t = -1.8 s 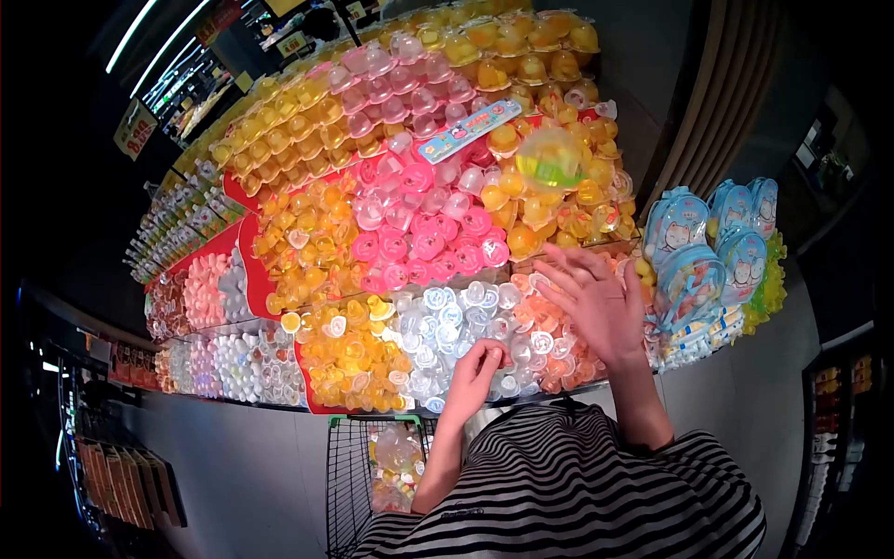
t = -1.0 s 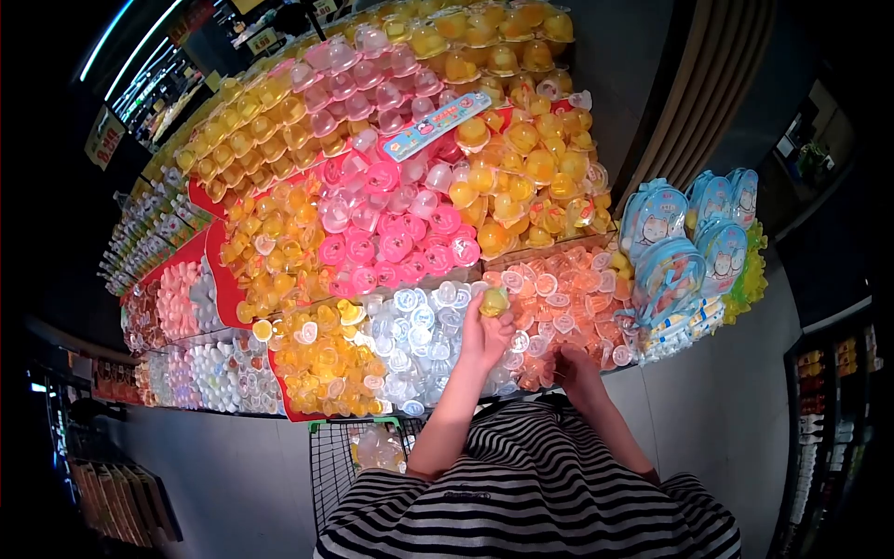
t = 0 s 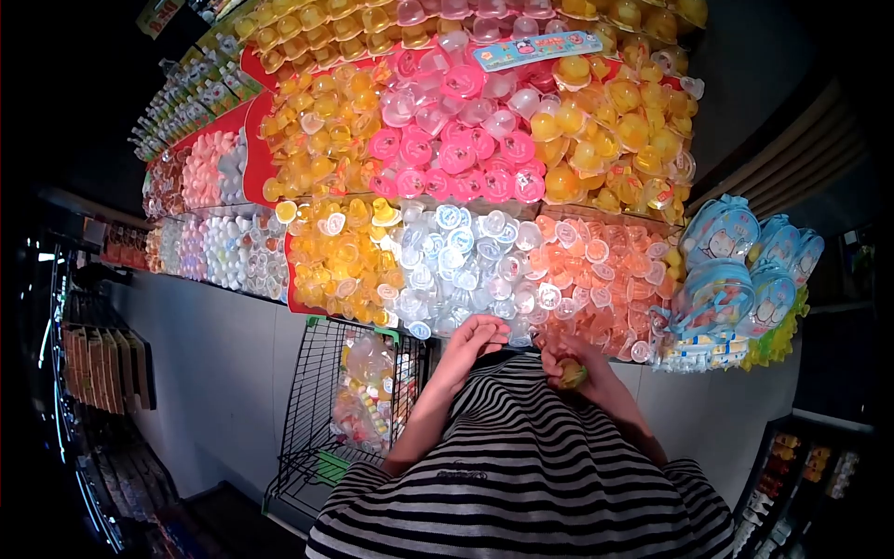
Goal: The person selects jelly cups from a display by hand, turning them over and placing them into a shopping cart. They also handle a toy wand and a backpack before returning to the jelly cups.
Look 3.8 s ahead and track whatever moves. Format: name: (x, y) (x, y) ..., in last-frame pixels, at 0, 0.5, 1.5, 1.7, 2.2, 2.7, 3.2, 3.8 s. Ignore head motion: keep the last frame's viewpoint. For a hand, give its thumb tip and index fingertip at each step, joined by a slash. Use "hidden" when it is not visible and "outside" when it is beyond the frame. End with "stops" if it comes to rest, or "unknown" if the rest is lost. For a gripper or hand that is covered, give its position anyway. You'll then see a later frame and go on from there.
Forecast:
yellow jelly cup with green-printed lid: (570, 372) (560, 318) outside (578, 128) (496, 288) (598, 285) (592, 319) (499, 54)
clear jelly cup with blue-and-white lid: hidden (498, 324) hidden hidden (584, 332) (548, 74) (484, 265) (600, 290)
left hand: (491, 325)/(501, 323) (492, 314)/(497, 309) (492, 271)/(485, 244) (555, 295)/(540, 239) (485, 273)/(497, 269) (509, 252)/(542, 236) (474, 260)/(486, 244) (497, 248)/(530, 233)
right hand: (570, 334)/(553, 352) (569, 303)/(550, 305) (579, 263)/(553, 253) (575, 279)/(555, 272) (594, 318)/(583, 316) (609, 267)/(580, 256) (604, 301)/(589, 299) (625, 258)/(586, 245)

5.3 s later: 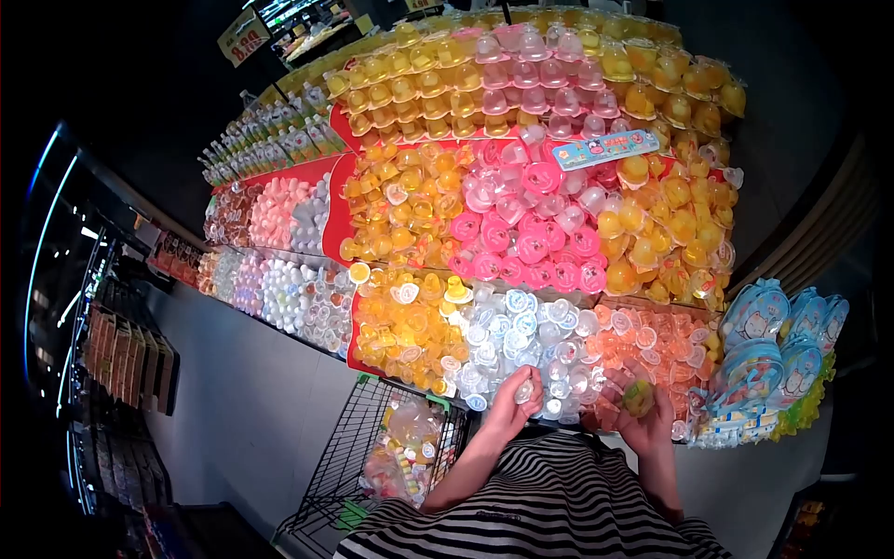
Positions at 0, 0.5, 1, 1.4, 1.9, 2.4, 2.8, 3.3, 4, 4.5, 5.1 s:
yellow jelly cup with green-printed lid: (637, 398) (630, 413) (651, 403) (619, 426) (631, 414) (591, 446) (580, 482) (575, 475) (614, 460) (679, 408) (553, 408)
clear jelly cup with blue-and-white lid: (525, 393) (596, 412) (653, 425) (618, 436) (571, 448) (553, 438) (527, 406) (527, 426) (533, 414) (568, 422) (682, 409)
left hand: (525, 370)/(536, 380) (627, 430)/(621, 407) (629, 431)/(620, 415) (630, 441)/(613, 413) (571, 433)/(575, 433) (570, 435)/(572, 427) (547, 408)/(546, 403) (538, 429)/(542, 419) (544, 413)/(545, 400) (575, 414)/(575, 403) (545, 370)/(544, 365)
right hand: (655, 381)/(631, 370) (637, 399)/(615, 400) (661, 379)/(641, 401) (626, 427)/(614, 414) (646, 401)/(631, 408) (605, 434)/(590, 437) (598, 472)/(582, 469) (589, 472)/(577, 466) (632, 463)/(623, 439) (705, 411)/(681, 390) (696, 398)/(689, 389)

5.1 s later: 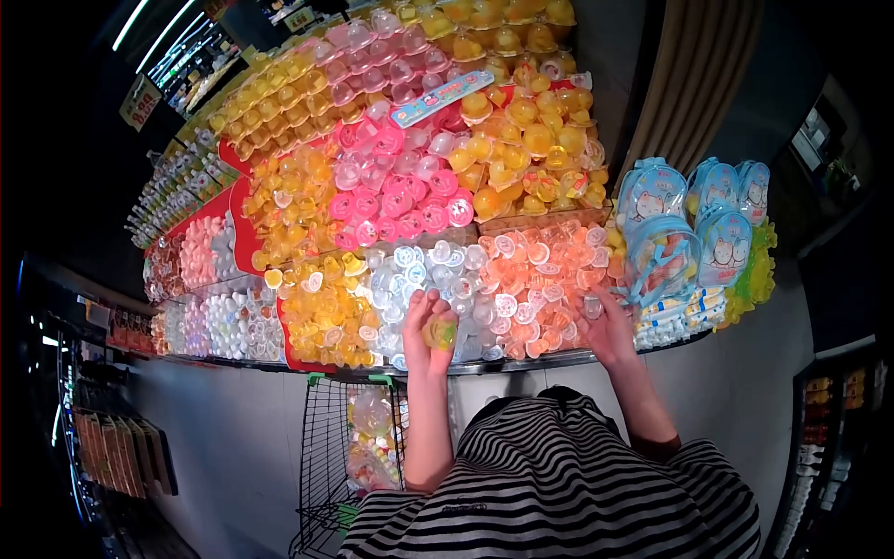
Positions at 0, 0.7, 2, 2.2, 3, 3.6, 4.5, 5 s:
yellow jelly cup with green-printed lid: (441, 333) (578, 305) (524, 222) (435, 226) (398, 357) (396, 393) (525, 433) hidden
clear jelly cup with blue-and-white lid: (592, 306) (455, 309) (444, 302) (504, 357) hidden hidden hidden (415, 384)
black wire shopping cart with green trim: (355, 450) (355, 450) (355, 450) (355, 450) (355, 450) (335, 486) (347, 476) (336, 458)
left hand: (421, 299)/(420, 295) (403, 289)/(434, 255) (377, 293)/(411, 266) (388, 291)/(428, 265) (390, 339)/(396, 347) (388, 439)/(368, 437) (372, 469)/(373, 477) (351, 466)/(353, 473)
right hand: (602, 290)/(593, 285) (599, 272)/(572, 264) (581, 236)/(556, 210) (545, 303)/(526, 294) (424, 344)/(421, 338) (399, 404)/(389, 390) (515, 439)/(519, 436) (496, 434)/(492, 433)

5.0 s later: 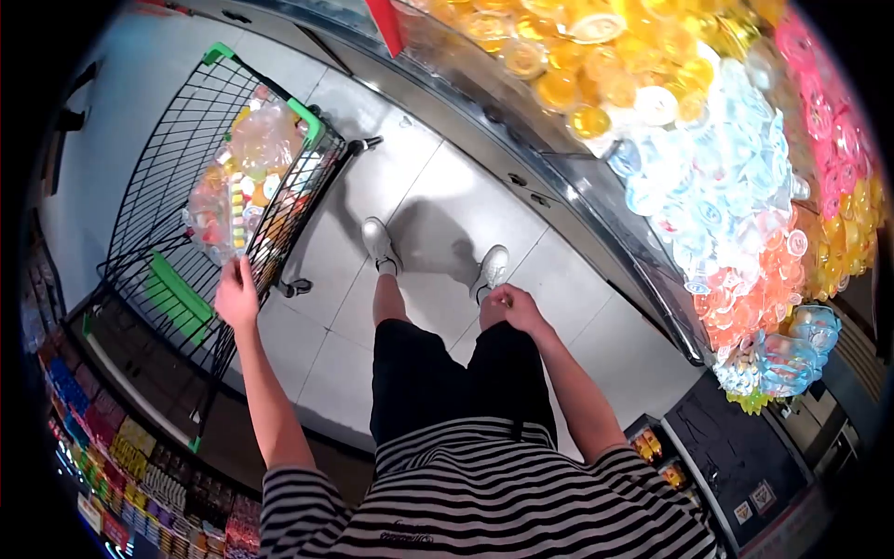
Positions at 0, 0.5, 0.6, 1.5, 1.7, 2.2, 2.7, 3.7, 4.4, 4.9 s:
yellow jelly cup with green-printed lid: hidden hidden hidden hidden hidden hidden (580, 502) (680, 423) (828, 395) (805, 415)
clear jelly cup with blue-and-white lid: (405, 122) (405, 122) (405, 122) (395, 169) (393, 180) (393, 342) (547, 458) (800, 98) hidden hidden
black wire shopping cart with green trim: (217, 217) (251, 196) (243, 201) (227, 193) (191, 188) (150, 196) (167, 217) stops
left hand: (244, 257)/(240, 265) (208, 279)/(206, 274) (197, 293)/(193, 291) (187, 297)/(188, 299) (172, 266)/(172, 286) (165, 268)/(156, 271) (567, 507)/(579, 480) unknown
right hand: (497, 302)/(492, 295) (434, 180)/(427, 165) (428, 160)/(422, 142) (431, 148)/(430, 142) (399, 172)/(398, 171) (408, 356)/(405, 348) (573, 505)/(576, 501) (695, 412)/(685, 406) (828, 400)/(834, 384) (801, 424)/(814, 398)

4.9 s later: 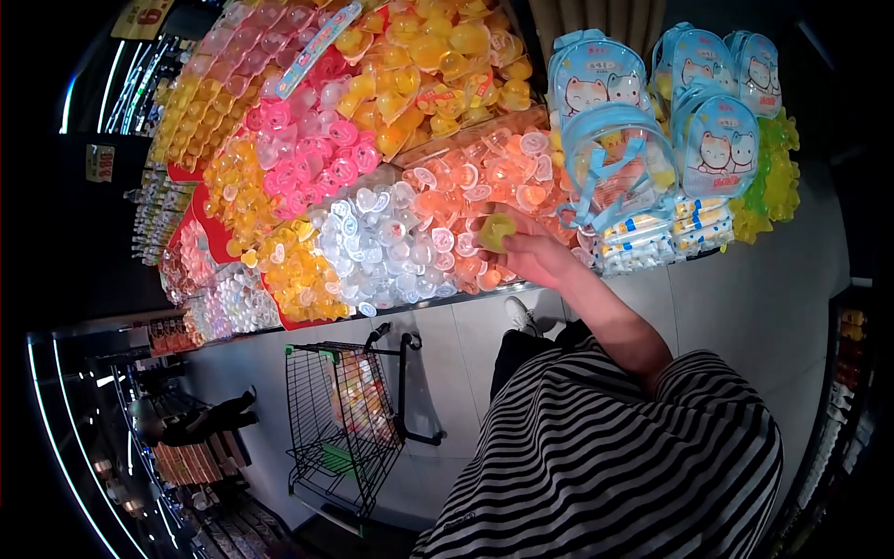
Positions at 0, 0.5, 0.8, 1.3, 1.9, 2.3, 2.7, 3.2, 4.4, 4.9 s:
yellow jelly cup with green-printed lid: (496, 232) (509, 245) (461, 197) (362, 76) (362, 67) (360, 62) (322, 237) (353, 309) outside outside
left hand: (494, 403)/(493, 399) (489, 381)/(490, 380) (478, 386)/(481, 386) (448, 364)/(454, 362) (425, 351)/(430, 351) (399, 342)/(400, 342) (331, 318)/(331, 305) (360, 321)/(356, 299) outside outside
right hand: (506, 238)/(486, 213) (520, 239)/(499, 233) (464, 208)/(457, 179) (367, 81)/(369, 58) (361, 72)/(353, 55) (362, 69)/(354, 51) (331, 248)/(318, 218) (369, 318)/(367, 298) (623, 309)/(624, 307) (643, 310)/(642, 309)

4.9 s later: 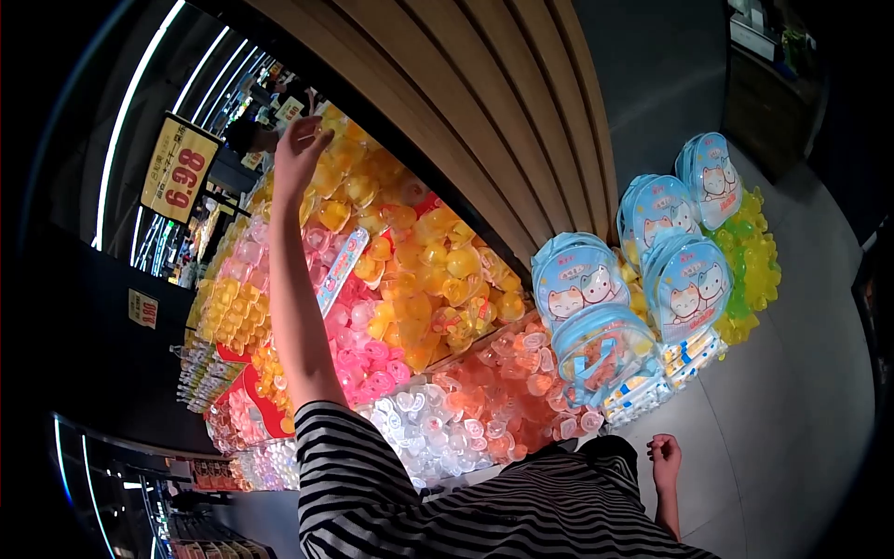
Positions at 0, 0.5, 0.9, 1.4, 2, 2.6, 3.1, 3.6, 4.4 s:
yellow jelly cup with green-printed lid: (304, 133) (408, 201) (421, 220) hidden hidden hidden hidden hidden hidden
pale jelly cup with white lid: (329, 437) (329, 437) (329, 437) (329, 437) (329, 437) (329, 437) (329, 437) (316, 441) (405, 497)
left hand: (328, 133)/(318, 121) (407, 212)/(413, 189) (413, 243)/(413, 221) (394, 552)/(408, 552) (348, 498)/(353, 493) (328, 461)/(321, 455) (331, 445)/(322, 438) (321, 448)/(306, 438) (391, 502)/(388, 490)
right hand: (656, 440)/(655, 440) (653, 441)/(653, 439) (653, 448)/(650, 448) (535, 475)/(532, 472) (440, 490)/(439, 489) (423, 509)/(423, 505) (423, 512)/(423, 508) (423, 511)/(422, 507) (415, 505)/(413, 491)

